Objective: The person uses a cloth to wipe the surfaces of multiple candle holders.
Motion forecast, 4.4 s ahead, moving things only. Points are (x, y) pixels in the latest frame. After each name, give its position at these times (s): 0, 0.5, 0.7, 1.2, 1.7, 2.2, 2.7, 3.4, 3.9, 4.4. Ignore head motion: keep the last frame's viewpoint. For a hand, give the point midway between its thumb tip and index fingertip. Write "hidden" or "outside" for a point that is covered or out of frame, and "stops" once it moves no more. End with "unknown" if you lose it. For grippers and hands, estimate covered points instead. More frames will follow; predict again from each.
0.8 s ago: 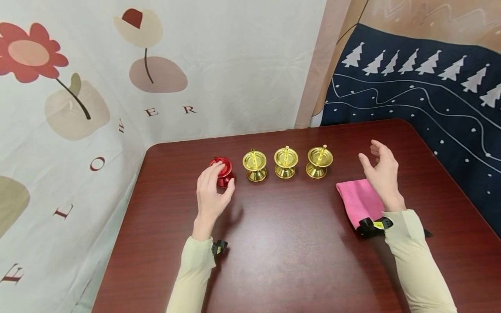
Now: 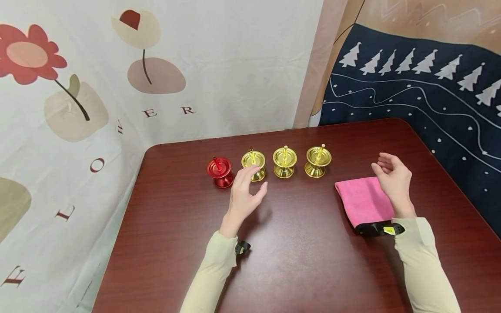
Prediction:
left hand: (256, 175) (277, 176) (286, 177) (304, 180) (308, 174) (310, 170) (311, 165) stops
right hand: (372, 158) (379, 166) (381, 168) (383, 174) (384, 176) (380, 180) (379, 186) (378, 184) stops

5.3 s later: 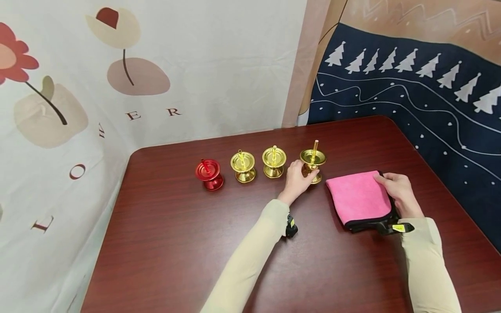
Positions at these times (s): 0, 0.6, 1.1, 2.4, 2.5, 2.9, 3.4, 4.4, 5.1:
gold candle holder: (312, 165) (315, 169) (313, 172) (305, 179) (306, 179) (305, 179) (305, 180) (306, 174) (300, 168)
pink cloth with black edging: (360, 199) (361, 199) (360, 199) (351, 190) (351, 190) (352, 189) (348, 189) (324, 189) (324, 180)
left hand: (308, 168) (310, 173) (307, 177) (301, 184) (302, 184) (302, 186) (296, 185) (298, 179) (292, 174)
right hand: (370, 177) (370, 177) (372, 176) (365, 170) (364, 169) (365, 169) (360, 168) (325, 169) unknown

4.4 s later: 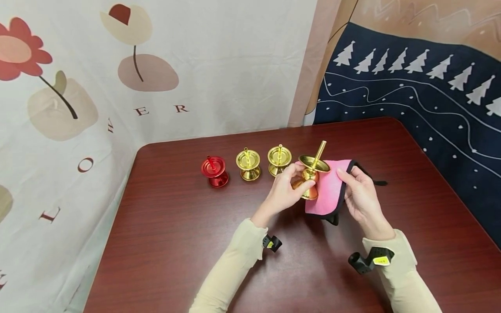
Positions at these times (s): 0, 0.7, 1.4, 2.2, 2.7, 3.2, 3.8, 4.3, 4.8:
gold candle holder: (312, 173) (306, 167) (304, 169) (300, 171) (300, 170) (295, 170) (288, 165) (287, 169) (292, 171)
pink cloth with black edging: (330, 189) (330, 180) (329, 170) (321, 169) (320, 167) (319, 162) (308, 169) (307, 170) (311, 167)
left hand: (303, 178) (297, 173) (297, 175) (296, 176) (296, 175) (288, 175) (282, 171) (282, 175) (286, 176)

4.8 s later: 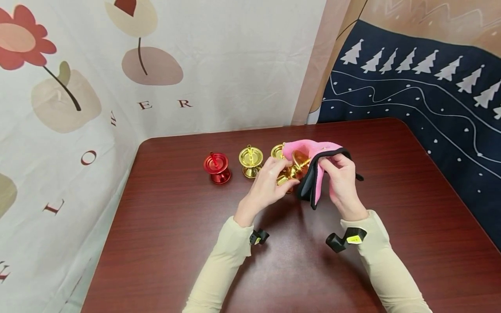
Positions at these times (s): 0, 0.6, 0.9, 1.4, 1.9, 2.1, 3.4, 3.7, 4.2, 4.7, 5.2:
gold candle holder: (296, 170) (291, 163) (293, 162) (289, 161) (287, 158) (284, 159) (291, 163) (290, 163) (290, 164) (296, 172) (297, 174)
pink cloth with black edging: (315, 167) (324, 164) (318, 166) (315, 167) (308, 168) (309, 168) (316, 171) (309, 182) (313, 178) (316, 174) (314, 170)
left hand: (289, 175) (285, 170) (285, 168) (283, 166) (281, 164) (280, 164) (284, 167) (283, 166) (284, 168) (288, 178) (289, 179)
right hand: (314, 156) (327, 154) (315, 161) (312, 166) (312, 162) (314, 160) (309, 160) (306, 163) (312, 161) stops

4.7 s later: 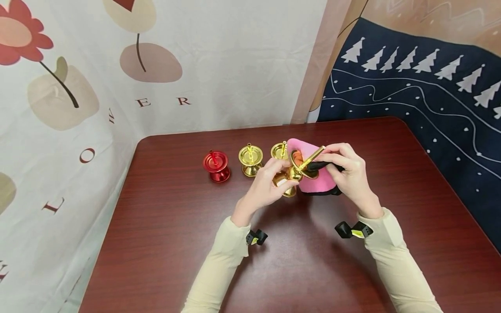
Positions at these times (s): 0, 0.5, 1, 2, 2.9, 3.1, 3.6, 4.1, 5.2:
gold candle holder: (297, 171) (298, 173) (294, 164) (293, 167) (291, 157) (290, 156) (296, 153) (298, 152) (295, 144)
pink cloth with black edging: (317, 173) (315, 169) (317, 183) (311, 192) (302, 189) (299, 189) (302, 186) (303, 184) (302, 176)
left hand: (289, 177) (290, 178) (285, 169) (287, 168) (283, 162) (282, 162) (286, 164) (289, 164) (277, 157)
right hand: (317, 159) (316, 158) (312, 165) (299, 162) (309, 169) (305, 168) (307, 164) (310, 163) (306, 159)

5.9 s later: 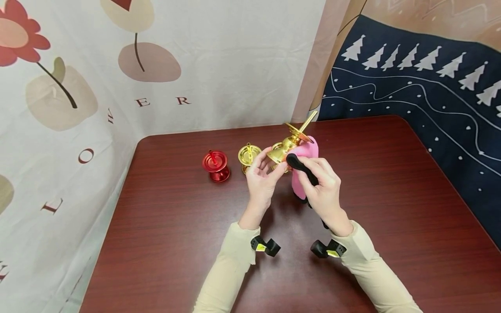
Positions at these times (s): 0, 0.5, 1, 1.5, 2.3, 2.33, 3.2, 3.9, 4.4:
pink cloth with black edging: (304, 171) (296, 183) (297, 182) (291, 190) (297, 179) (296, 179) (300, 173) (293, 191) (290, 193)

